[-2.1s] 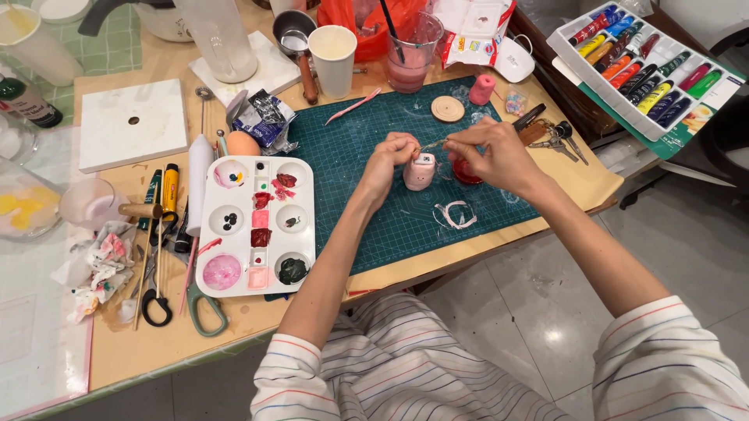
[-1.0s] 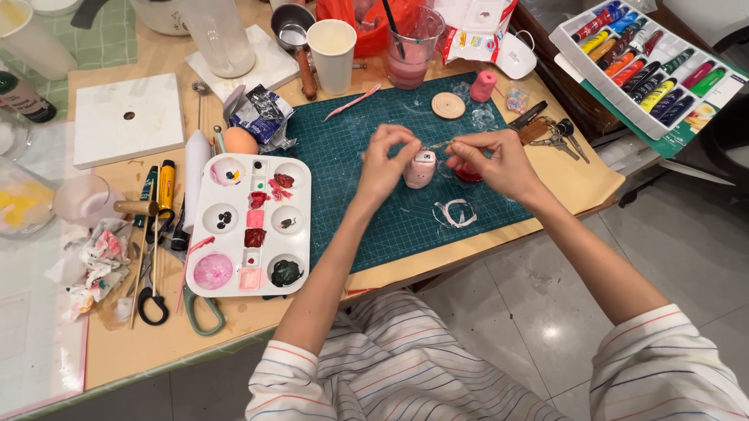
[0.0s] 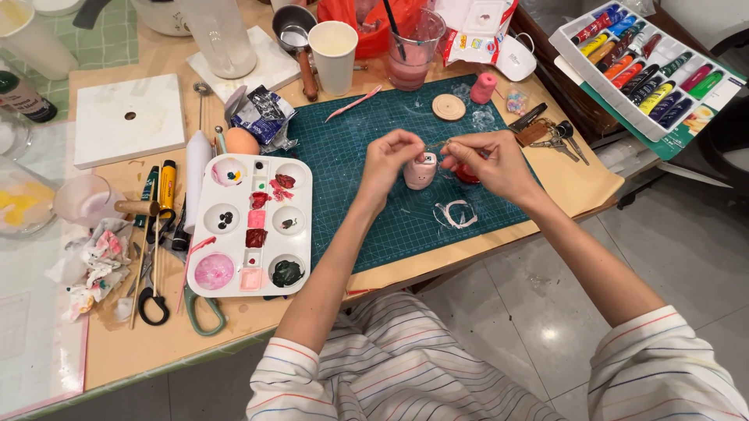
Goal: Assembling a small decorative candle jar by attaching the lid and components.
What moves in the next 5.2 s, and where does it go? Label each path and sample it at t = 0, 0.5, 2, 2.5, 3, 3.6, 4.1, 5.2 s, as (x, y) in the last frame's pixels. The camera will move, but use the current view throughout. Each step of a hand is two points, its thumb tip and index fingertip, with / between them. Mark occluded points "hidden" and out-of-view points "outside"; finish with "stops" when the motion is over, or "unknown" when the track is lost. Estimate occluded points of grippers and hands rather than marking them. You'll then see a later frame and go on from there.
thin candle wick: (435, 144) (441, 143) (430, 139) (426, 141) (428, 131) (429, 139) (426, 129) (426, 137)
left hand: (420, 145)/(422, 145) (425, 151)/(428, 148) (414, 145)/(416, 142) (412, 146)/(416, 142) (419, 147)/(421, 141) (415, 147)/(416, 141) (416, 147)/(418, 142) (415, 155)/(412, 134)
right hand: (451, 147)/(443, 151) (457, 143)/(450, 146) (447, 140)/(441, 143) (448, 150)/(437, 144) (435, 134)/(436, 134) (444, 158)/(439, 158) (442, 133)/(431, 130) (438, 148)/(433, 153)

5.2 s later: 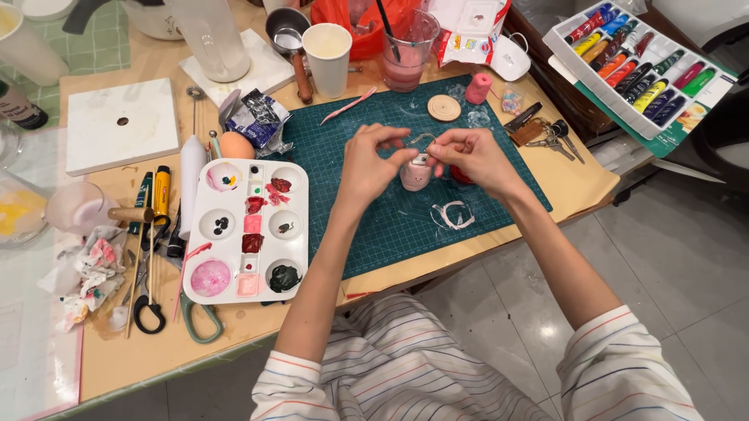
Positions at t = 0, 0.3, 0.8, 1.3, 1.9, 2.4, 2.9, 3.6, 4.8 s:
left hand: (413, 154)/(409, 133) (406, 144)/(408, 139) (406, 143)/(406, 140) (411, 144)/(410, 142) (411, 147)/(412, 141) (411, 142)/(415, 151) (409, 137)/(416, 152) (410, 141)/(413, 151) (419, 149)/(419, 145)
right hand: (435, 146)/(430, 152) (425, 152)/(423, 156) (425, 154)/(422, 153) (420, 156)/(424, 155) (425, 151)/(423, 151) (427, 151)/(426, 148) (423, 151)/(422, 148) (427, 150)/(422, 151) (440, 136)/(427, 145)

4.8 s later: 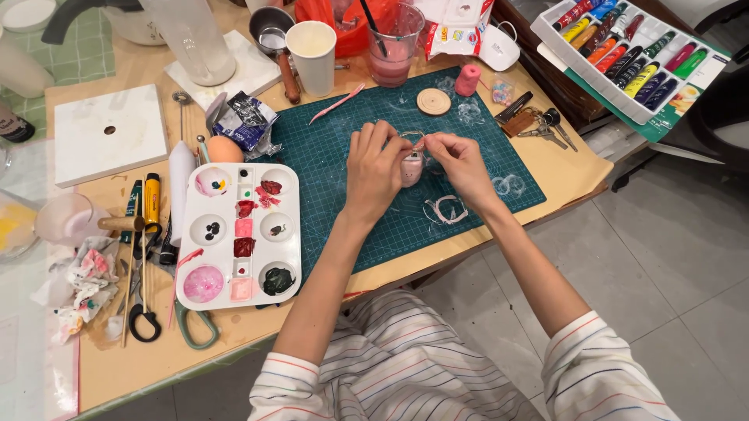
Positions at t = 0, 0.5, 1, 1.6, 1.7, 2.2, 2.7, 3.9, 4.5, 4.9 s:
dark red dome-shaped lid: hidden hidden hidden hidden hidden hidden hidden (460, 162) (453, 135) (414, 134)
left hand: (408, 151)/(407, 147) (410, 157)/(409, 153) (402, 154)/(399, 153) (400, 142)/(397, 139) (403, 143)/(396, 144) (405, 145)/(394, 152) (404, 143)/(393, 155) (407, 144)/(405, 148) (406, 148)/(404, 150) (404, 142)/(403, 143)
right hand: (430, 136)/(417, 146) (424, 140)/(417, 151) (420, 142)/(414, 149) (419, 144)/(417, 149) (419, 146)/(417, 150) (419, 145)/(416, 153) (421, 139)/(417, 153) (471, 157)/(475, 157) (470, 116)/(454, 110) (432, 118)/(416, 107)

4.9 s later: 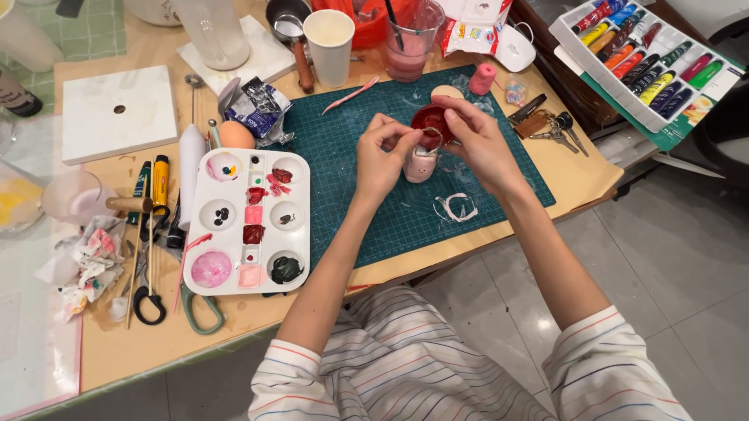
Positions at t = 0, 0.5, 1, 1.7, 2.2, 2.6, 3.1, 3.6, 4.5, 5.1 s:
left hand: (419, 134)/(418, 135) (417, 127)/(417, 130) (413, 126)/(410, 130) (416, 127)/(400, 136) (409, 136)/(411, 110) (410, 133)/(411, 113) (413, 132)/(414, 117) (410, 132)/(404, 131) (410, 134)/(407, 127) (416, 137)/(418, 125)
right hand: (450, 111)/(434, 99) (440, 122)/(427, 106) (433, 125)/(422, 106) (431, 142)/(417, 107) (430, 138)/(417, 106) (428, 148)/(413, 107) (435, 142)/(414, 109) (437, 139)/(421, 105) (440, 131)/(429, 114) (436, 132)/(433, 111)

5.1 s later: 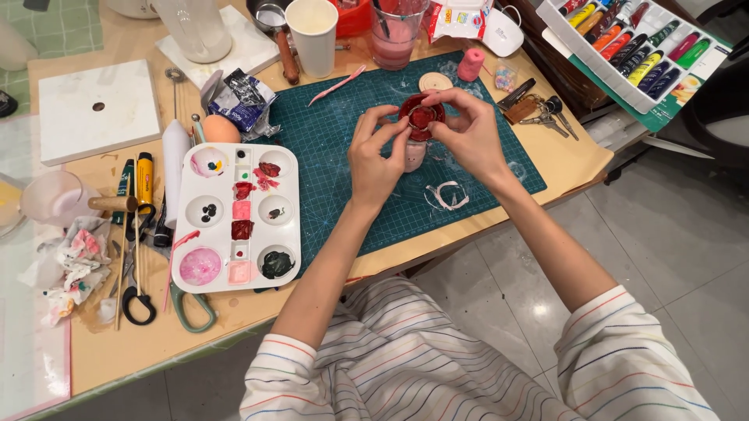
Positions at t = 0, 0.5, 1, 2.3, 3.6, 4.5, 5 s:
dark red dome-shaped lid: (421, 117) (421, 116) (417, 118) (414, 117) (421, 134) (420, 139) (416, 120)
right hand: (428, 124)/(425, 103) (431, 124)/(427, 103) (425, 127)/(424, 108) (419, 127)/(416, 101) (431, 138)/(417, 116) (438, 133)/(416, 120) (424, 129)/(400, 105)

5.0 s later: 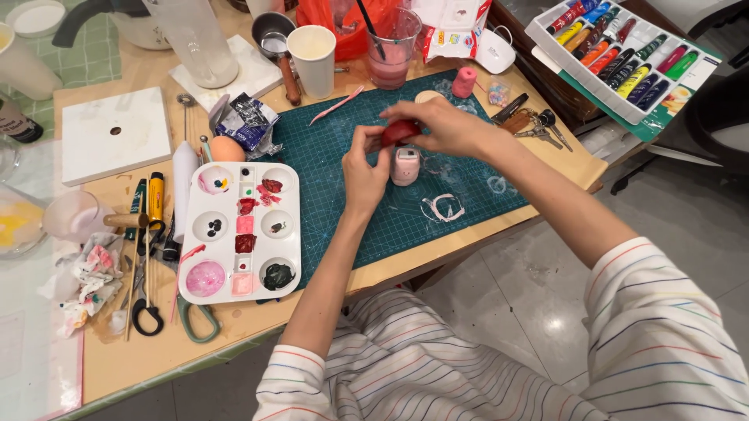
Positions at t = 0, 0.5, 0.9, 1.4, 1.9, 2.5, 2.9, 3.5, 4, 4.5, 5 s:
dark red dome-shaped lid: (400, 132) (399, 132) (392, 131) stops
thin candle wick: hidden (399, 123) (391, 123) (383, 119) (382, 126) (381, 130) (382, 132) (383, 126) (387, 124) hidden hidden
left hand: (391, 143)/(383, 130) (397, 145)/(388, 121) (388, 143)/(383, 125) (385, 142)/(375, 127) (375, 133)/(371, 122) (390, 146)/(382, 122) stops
right hand: (408, 141)/(384, 119) (406, 143)/(386, 118) (398, 139)/(398, 110) (392, 125)/(386, 114) (392, 125)/(382, 121) (396, 122)/(384, 119) (396, 124)/(385, 118) (395, 133)/(379, 114) (398, 131)/(381, 112) stops

